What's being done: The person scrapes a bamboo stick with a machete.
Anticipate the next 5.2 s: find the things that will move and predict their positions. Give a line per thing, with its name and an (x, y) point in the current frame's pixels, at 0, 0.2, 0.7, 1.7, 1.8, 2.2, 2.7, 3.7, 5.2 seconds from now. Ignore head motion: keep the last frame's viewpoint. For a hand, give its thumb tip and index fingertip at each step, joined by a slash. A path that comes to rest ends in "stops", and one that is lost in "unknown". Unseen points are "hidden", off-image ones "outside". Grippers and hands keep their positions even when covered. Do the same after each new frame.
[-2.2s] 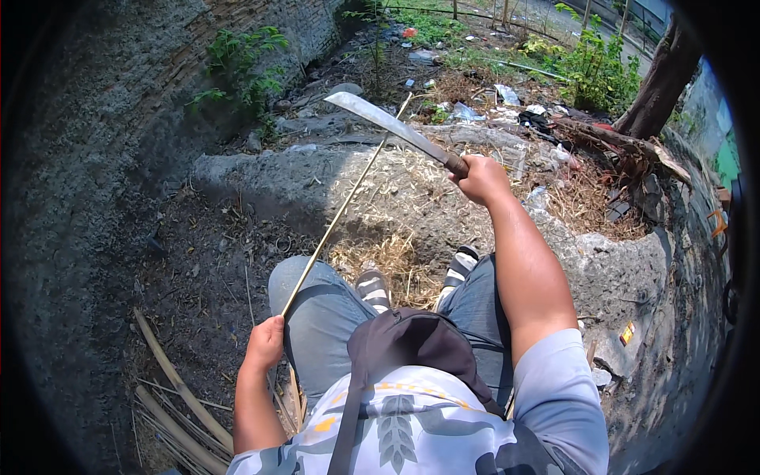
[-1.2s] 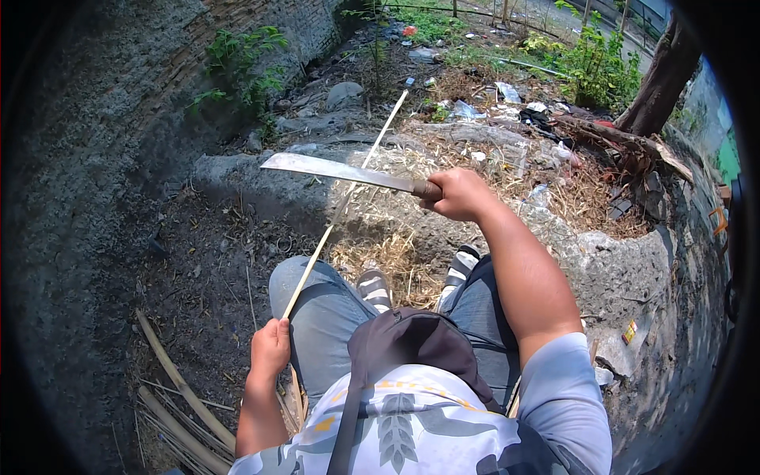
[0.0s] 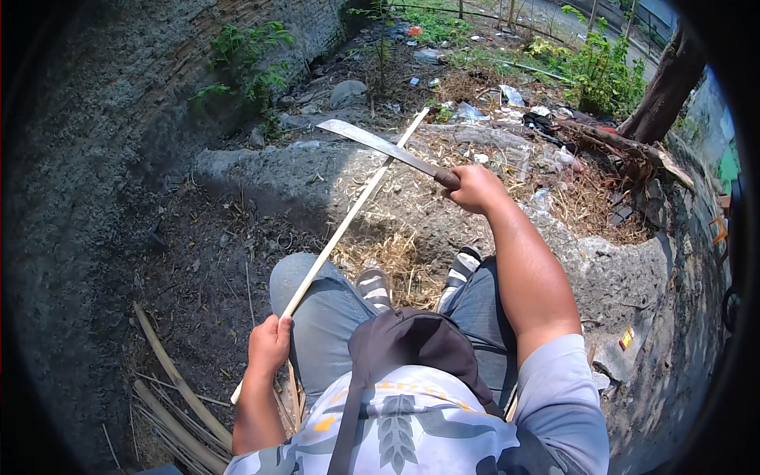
machete with wooden handle: (394, 152) (375, 175) (391, 155) (356, 193) (341, 222) (382, 162) (366, 180) (401, 151) (426, 133)
right hand: (445, 195)/(452, 185) (439, 206)/(442, 196) (437, 199)/(444, 190) (425, 216)/(424, 208) (417, 222)/(415, 216) (438, 202)/(442, 193) (435, 202)/(436, 194) (456, 193)/(462, 183) (462, 185)/(468, 178)

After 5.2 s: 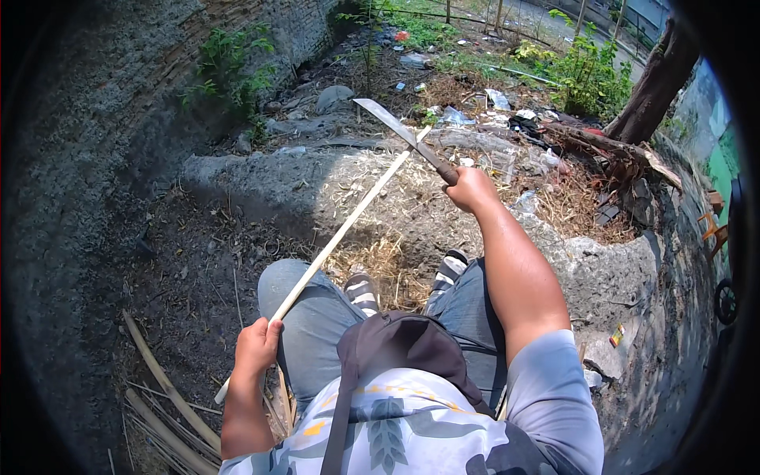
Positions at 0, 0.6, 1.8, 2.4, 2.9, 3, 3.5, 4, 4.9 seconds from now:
machete with wooden handle: (411, 139) (377, 166) (420, 133) (418, 126) (417, 122) (405, 126) (400, 133) (424, 122) (512, 146)
long pale bamboo stick: (330, 247) (326, 231) (331, 238) (329, 236) (327, 235) (326, 233) (323, 230) (324, 235) (313, 222)
right hand: (447, 189)/(453, 183) (448, 193)/(443, 188) (466, 181)/(465, 175) (445, 186)/(456, 183) (448, 182)/(456, 176) (448, 182)/(456, 175) (455, 188)/(460, 181) (453, 185)/(461, 179) (489, 170)/(492, 176)

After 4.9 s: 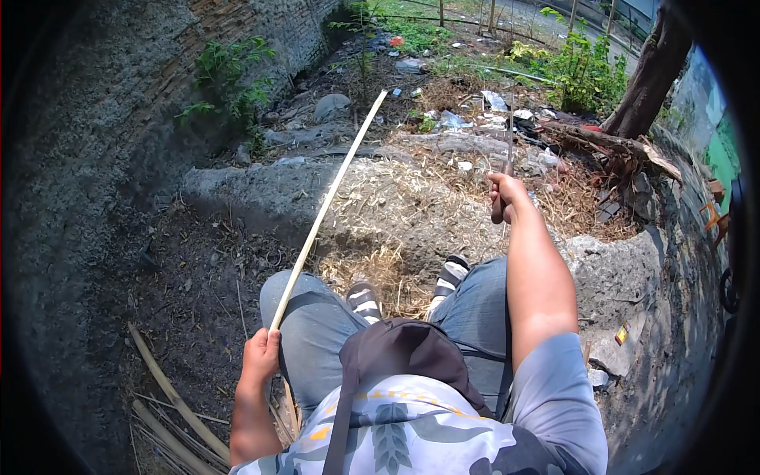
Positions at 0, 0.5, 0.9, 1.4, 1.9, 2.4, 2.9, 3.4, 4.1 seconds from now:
machete with wooden handle: (509, 148) (479, 143) (387, 138) (335, 220) (343, 170) (318, 192) (318, 209) (315, 223) (317, 222)
long pale bamboo stick: (313, 233) (310, 233) (310, 240) (325, 218) (327, 195) (340, 175) (343, 183) (343, 179) (349, 172)
left hand: (277, 331)/(271, 347) (277, 330)/(271, 346) (278, 331)/(270, 347) (284, 328)/(278, 346) (282, 307)/(275, 327) (296, 285)/(286, 304) (301, 284)/(290, 303) (307, 277)/(300, 293) (309, 281)/(311, 292)
right hand: (487, 174)/(491, 180) (466, 172)/(474, 178) (436, 189)/(445, 180) (402, 220)/(410, 210) (402, 207)/(417, 190) (396, 213)/(405, 203) (403, 215)/(404, 205) stops

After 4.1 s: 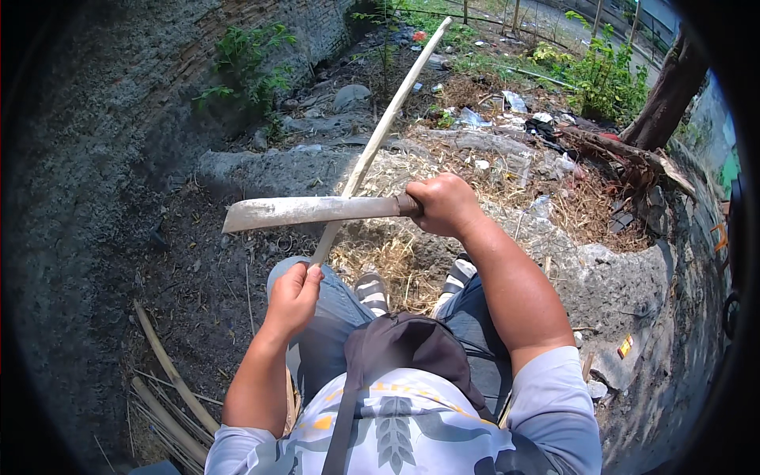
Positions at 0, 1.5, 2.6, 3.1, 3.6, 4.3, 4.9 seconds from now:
machete with wooden handle: (330, 209) (414, 120) (367, 149) (330, 208) (320, 232) (333, 202) (337, 191)
long pale bamboo stick: (365, 160) (356, 195) (363, 192) (355, 173) (367, 178) (362, 183) (370, 182)
left hand: (317, 268)/(319, 279) (309, 296)/(310, 307) (318, 290)/(316, 301) (310, 291)/(312, 302) (318, 286)/(319, 296) stops
right hand: (413, 211)/(417, 202) (455, 181)/(457, 172) (432, 193)/(432, 187) (415, 212)/(411, 202) (403, 219)/(403, 212) (414, 216)/(409, 209) (419, 207)/(416, 200)

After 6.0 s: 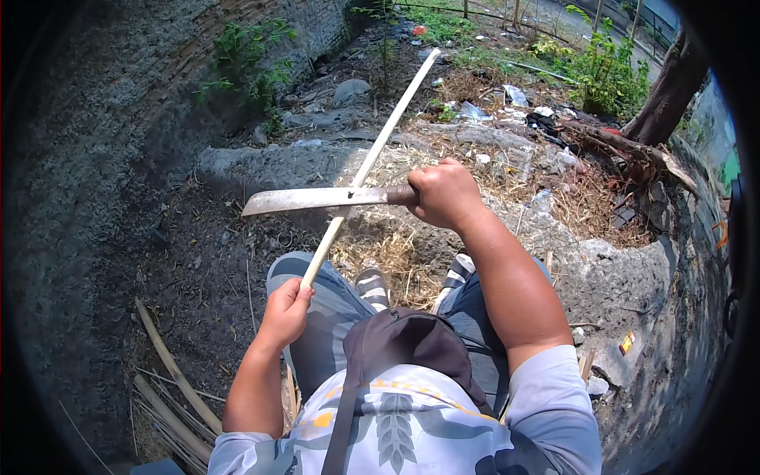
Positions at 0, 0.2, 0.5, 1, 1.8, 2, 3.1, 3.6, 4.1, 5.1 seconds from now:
machete with wooden handle: (337, 197) (341, 199) (330, 185) (325, 203) (322, 217) (335, 187) (357, 127) (327, 197) (309, 220) (303, 236)
long pale bamboo stick: (359, 179) (359, 185) (353, 171) (352, 160) (338, 160) (332, 164) (318, 169) (329, 170) (341, 163) (353, 159)
left hand: (308, 286)/(312, 294) (307, 287)/(311, 294) (301, 281)/(305, 287) (303, 270)/(305, 278) (299, 273)/(305, 285) (296, 276)/(301, 287) (284, 290)/(288, 301) (288, 292)/(292, 303) (295, 299)/(299, 309) (309, 281)/(315, 292)
right hand: (417, 203)/(422, 191) (418, 212)/(421, 197) (412, 216)/(414, 200) (409, 208)/(413, 198) (413, 219)/(413, 210) (418, 203)/(421, 197) (427, 184)/(433, 175) (418, 206)/(419, 198) (406, 214)/(408, 204) (397, 223)/(398, 214)

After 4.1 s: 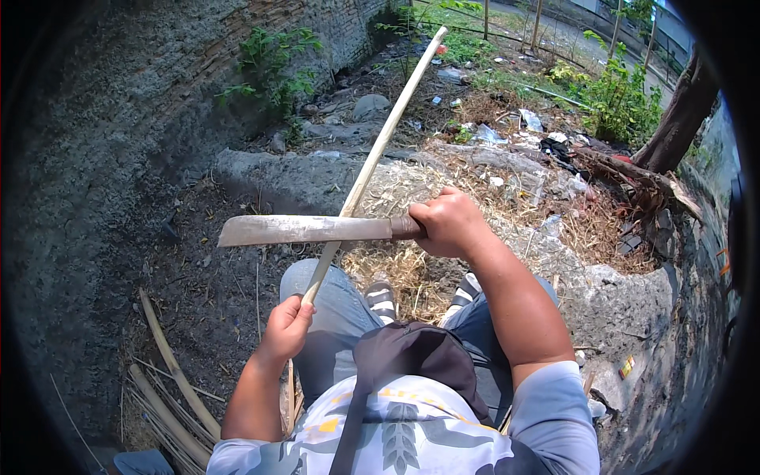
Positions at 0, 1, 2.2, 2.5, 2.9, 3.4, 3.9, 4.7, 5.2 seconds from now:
machete with wooden handle: (330, 228) (323, 244) (380, 167) (343, 207) (330, 228) (322, 245) (335, 228) (366, 190) (376, 198)
long pale bamboo stick: (365, 176) (377, 173) (363, 196) (358, 183) (377, 189) (385, 182) (380, 190) (364, 207) (365, 218)
left hand: (308, 303)/(312, 314) (324, 287)/(328, 299) (317, 300)/(320, 310) (308, 302)/(311, 312) (312, 299)/(308, 305) (327, 288)/(321, 296) (322, 293)/(318, 300) (308, 309)/(310, 316) (299, 316)/(301, 323)
right hand: (424, 230)/(427, 221) (415, 239)/(416, 230) (451, 210)/(449, 201) (430, 225)/(433, 217) (420, 235)/(425, 226) (412, 242)/(415, 233) (425, 232)/(426, 224) (443, 223)/(442, 216) (452, 223)/(452, 214)

